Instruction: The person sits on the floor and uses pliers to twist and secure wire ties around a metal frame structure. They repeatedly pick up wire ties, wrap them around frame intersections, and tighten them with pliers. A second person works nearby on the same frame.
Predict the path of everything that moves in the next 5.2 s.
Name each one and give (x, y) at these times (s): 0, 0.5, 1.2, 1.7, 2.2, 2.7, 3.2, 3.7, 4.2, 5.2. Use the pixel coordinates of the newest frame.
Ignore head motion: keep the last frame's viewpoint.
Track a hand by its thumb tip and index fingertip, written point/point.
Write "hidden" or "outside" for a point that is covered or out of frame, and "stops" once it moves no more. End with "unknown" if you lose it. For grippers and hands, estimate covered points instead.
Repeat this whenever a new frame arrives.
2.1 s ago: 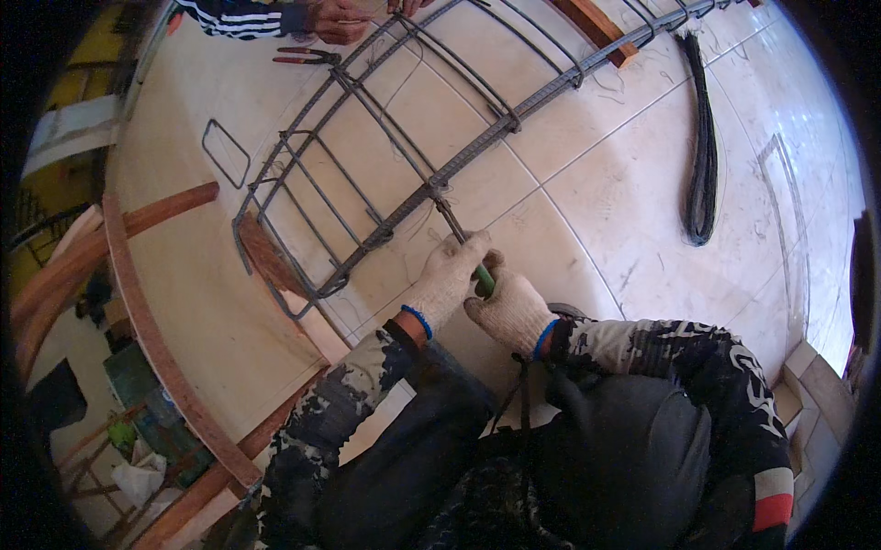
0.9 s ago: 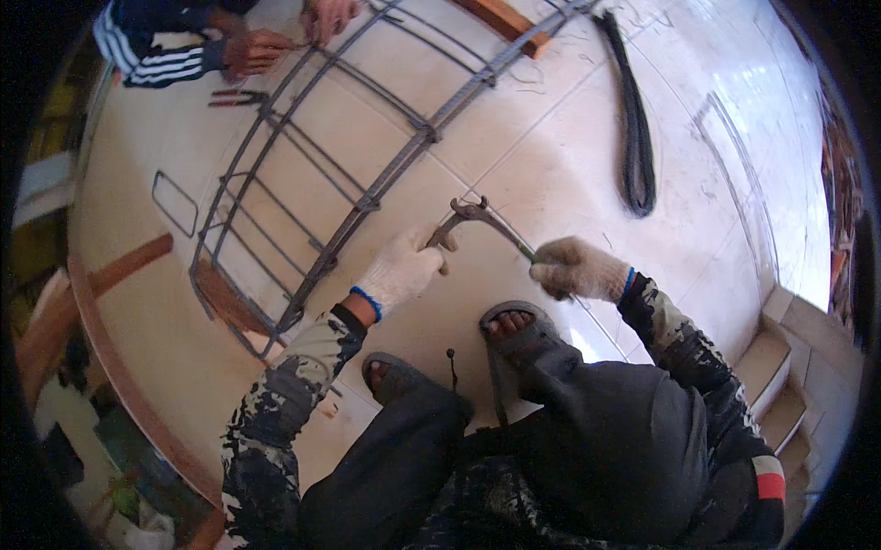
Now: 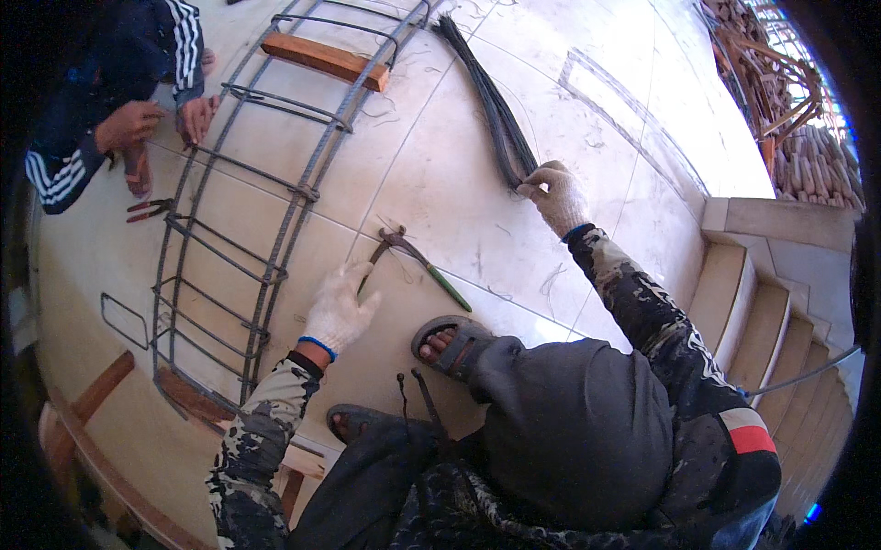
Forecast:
green-handled pliers: (399, 245) (382, 120) stops
bundle of dark tie wires: (497, 107) (497, 107) (497, 107) (468, 98) (509, 58) stops
thin strand of tie wire: hidden (530, 140) hidden hidden hidden hidden (354, 184) (304, 201) (357, 150) (321, 182)
left hand: (373, 294)/(363, 265) (374, 298)/(366, 273) (416, 369)/(418, 375) (396, 304)/(377, 266) (381, 302)/(371, 298) (426, 241)/(420, 236) (317, 252)/(342, 267) (195, 293)/(223, 298) (291, 266)/(302, 284) (300, 276)/(303, 313)
right hand: (522, 191)/(526, 184) (540, 174)/(544, 174) (401, 224)/(391, 214) (494, 160)/(491, 128) (448, 254)/(463, 234) (516, 160)/(519, 152) (388, 78)/(367, 62) (419, 95)/(415, 125) outside/(440, 1) (390, 112)/(338, 67)

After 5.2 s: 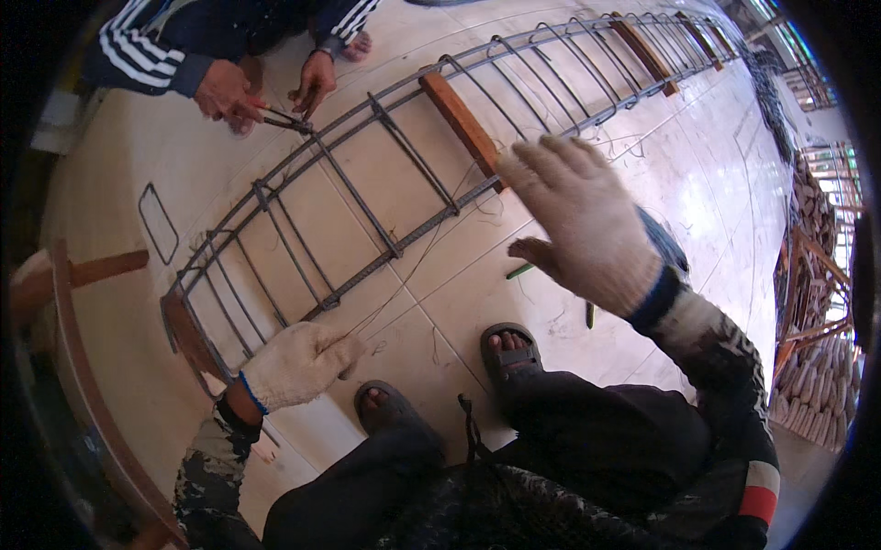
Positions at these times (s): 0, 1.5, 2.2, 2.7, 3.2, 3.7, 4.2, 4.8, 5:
thin strand of tie wire: (420, 258) (474, 249) (472, 266) (470, 302) (449, 324) (419, 282) (402, 270) (392, 262) (393, 262)
left hand: (356, 343)/(338, 370) (451, 286)/(458, 325) (440, 320)/(431, 347) (452, 348)/(429, 367) (462, 330)/(485, 358) (389, 262)/(368, 241) (407, 261)/(381, 263) (387, 239)/(386, 247) (377, 229)/(378, 236)
right hand: (522, 233)/(504, 158) (525, 92)/(500, 106) (522, 111)/(511, 134) (538, 140)/(544, 196) (426, 277)/(411, 290) (427, 290)/(421, 300) (405, 276)/(398, 284) (394, 267)/(391, 278) (401, 269)/(398, 280)

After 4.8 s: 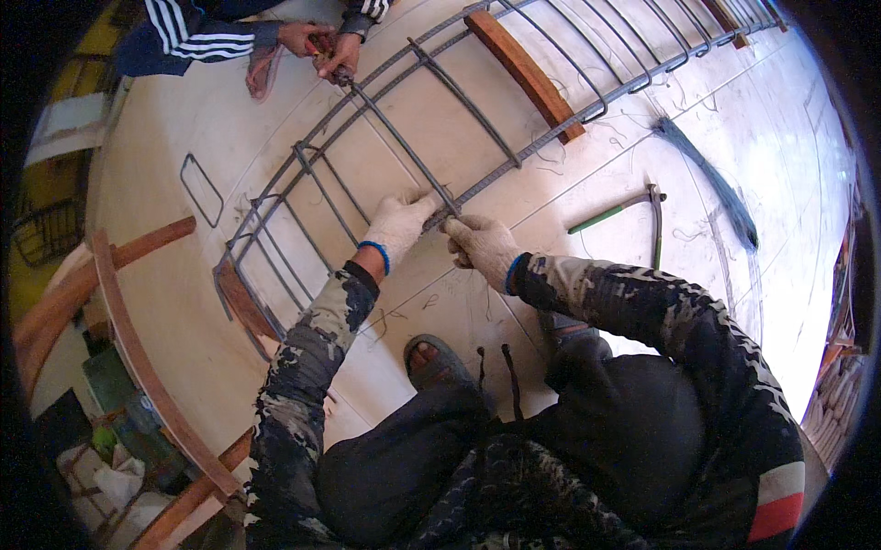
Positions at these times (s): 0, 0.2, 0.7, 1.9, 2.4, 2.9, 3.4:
left hand: (438, 195)/(438, 202) (427, 185)/(429, 191) (421, 181)/(420, 183) (449, 216)/(444, 214) (454, 219)/(450, 220) (459, 213)/(433, 205) (456, 211)/(439, 200)
right hand: (447, 223)/(445, 234) (454, 225)/(453, 235) (457, 217)/(451, 226) (475, 224)/(477, 223) (458, 180)/(458, 177) (444, 176)/(448, 168) (484, 229)/(469, 204)

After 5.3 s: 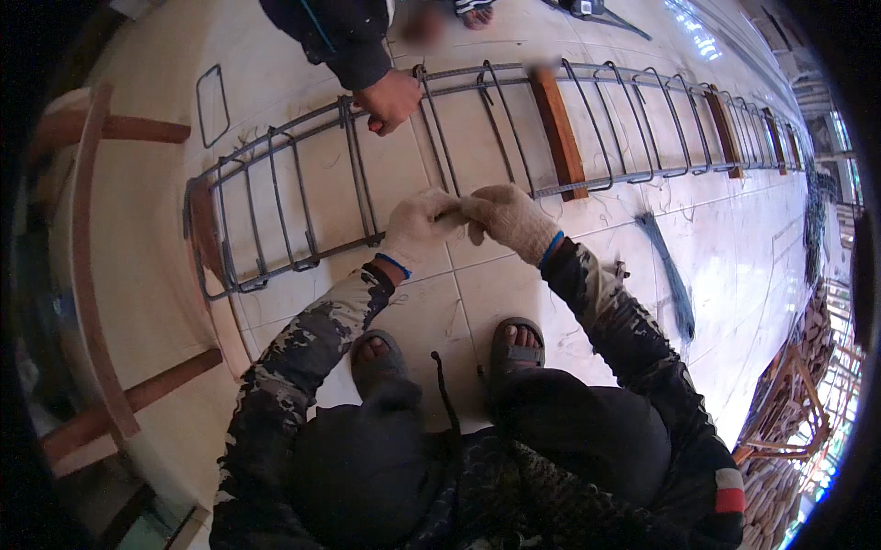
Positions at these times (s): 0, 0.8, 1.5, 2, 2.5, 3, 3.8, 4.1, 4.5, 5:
green-handled pliers: (618, 274) (618, 274) (618, 274) (618, 274) (618, 274) (617, 271) (504, 272) (494, 257) (490, 256) (470, 257)
thin strand of tie wire: (460, 210) (460, 210) (483, 193) (460, 202) (459, 210) (448, 211) (455, 209) stops
left hand: (462, 215)/(462, 209) (455, 210)/(454, 204) (482, 225)/(476, 215) (463, 207)/(451, 214) (444, 242)/(417, 213) (436, 208)/(437, 226) (460, 290)/(457, 299) (463, 314)/(453, 327) (442, 308)/(433, 322) (460, 313)/(405, 303)
right hand: (469, 212)/(465, 217) (476, 225)/(467, 214) (558, 140)/(553, 137) (599, 266)/(596, 260) (584, 281)/(592, 273) (570, 277)/(610, 275) (487, 294)/(470, 287) (476, 271)/(453, 263) (461, 271)/(444, 257) (416, 285)/(411, 271)

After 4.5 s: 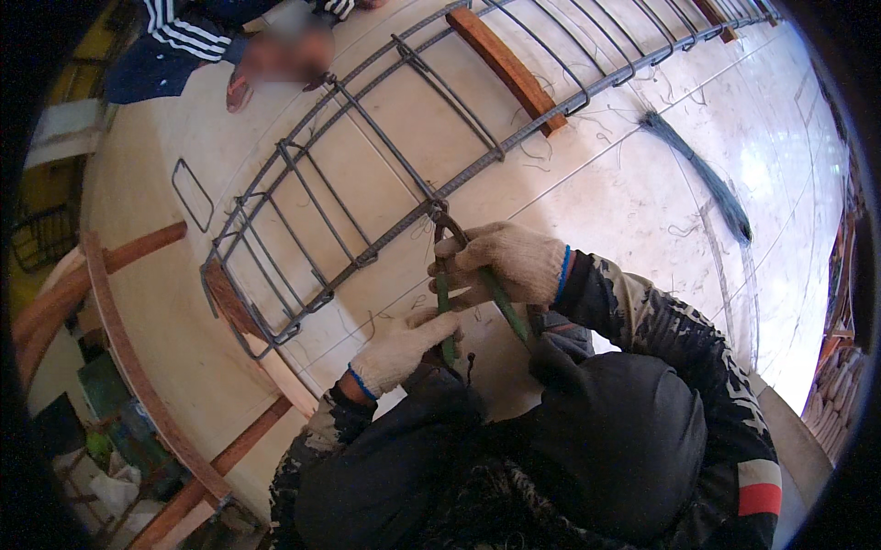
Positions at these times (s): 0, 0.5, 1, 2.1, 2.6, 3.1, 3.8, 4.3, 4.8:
green-handled pliers: (461, 258) (444, 264) (439, 263) (419, 272) (406, 265) (429, 265) (429, 274) (425, 274) (423, 281)
left hand: (453, 315)/(456, 327) (461, 325)/(414, 322) (462, 328)/(445, 339) (420, 350)/(407, 351) (430, 351)/(361, 316) (408, 359)/(426, 347) (428, 322)/(440, 339) (423, 321)/(428, 337) (427, 327)/(431, 341)
right hand: (455, 272)/(436, 260) (425, 295)/(416, 282) (420, 298)/(413, 287) (379, 238)/(375, 263) (375, 253)/(367, 261) (387, 238)/(386, 261) (394, 235)/(375, 252) (397, 239)/(371, 261) (377, 241)/(382, 254)

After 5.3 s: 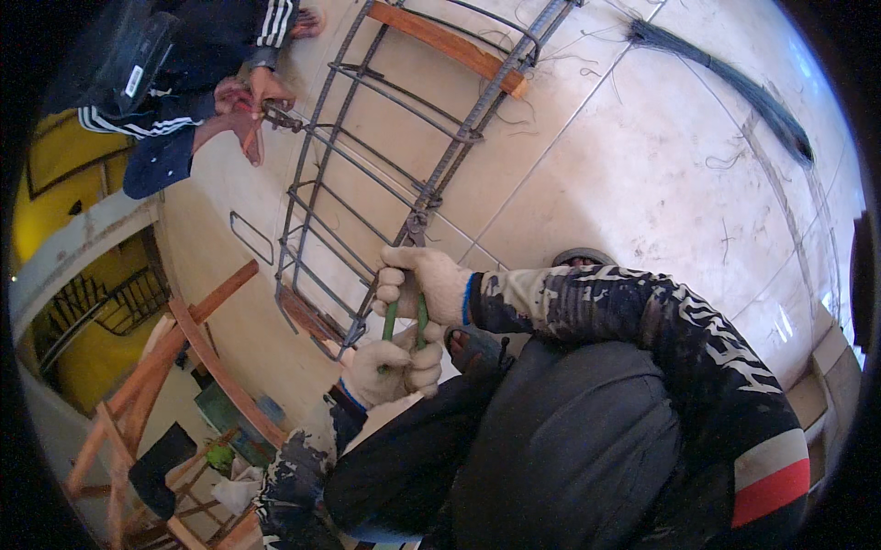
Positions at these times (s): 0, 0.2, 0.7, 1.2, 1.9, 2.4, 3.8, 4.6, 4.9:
green-handled pliers: (409, 286) (410, 277) (412, 284) (413, 281) (410, 281) (418, 286) (623, 199) (641, 205) (641, 205)
bundle of dark tie wires: (732, 80) (732, 80) (732, 80) (732, 80) (732, 80) (732, 80) (732, 80) (727, 143) (743, 183)
left hand: (419, 347)/(440, 333) (435, 343)/(415, 325) (433, 341)/(436, 334) (438, 354)/(400, 324) (416, 318)/(432, 324) (439, 353)/(460, 331) (573, 272)/(567, 240) (541, 281)/(543, 258) (485, 209)/(445, 170)
right hand: (385, 243)/(384, 261) (390, 244)/(388, 265) (386, 250)/(392, 263) (388, 262)/(390, 275) (390, 245)/(390, 263) (398, 268)/(409, 283) (653, 196)/(669, 199) (770, 230)/(782, 214) (785, 261)/(788, 240)

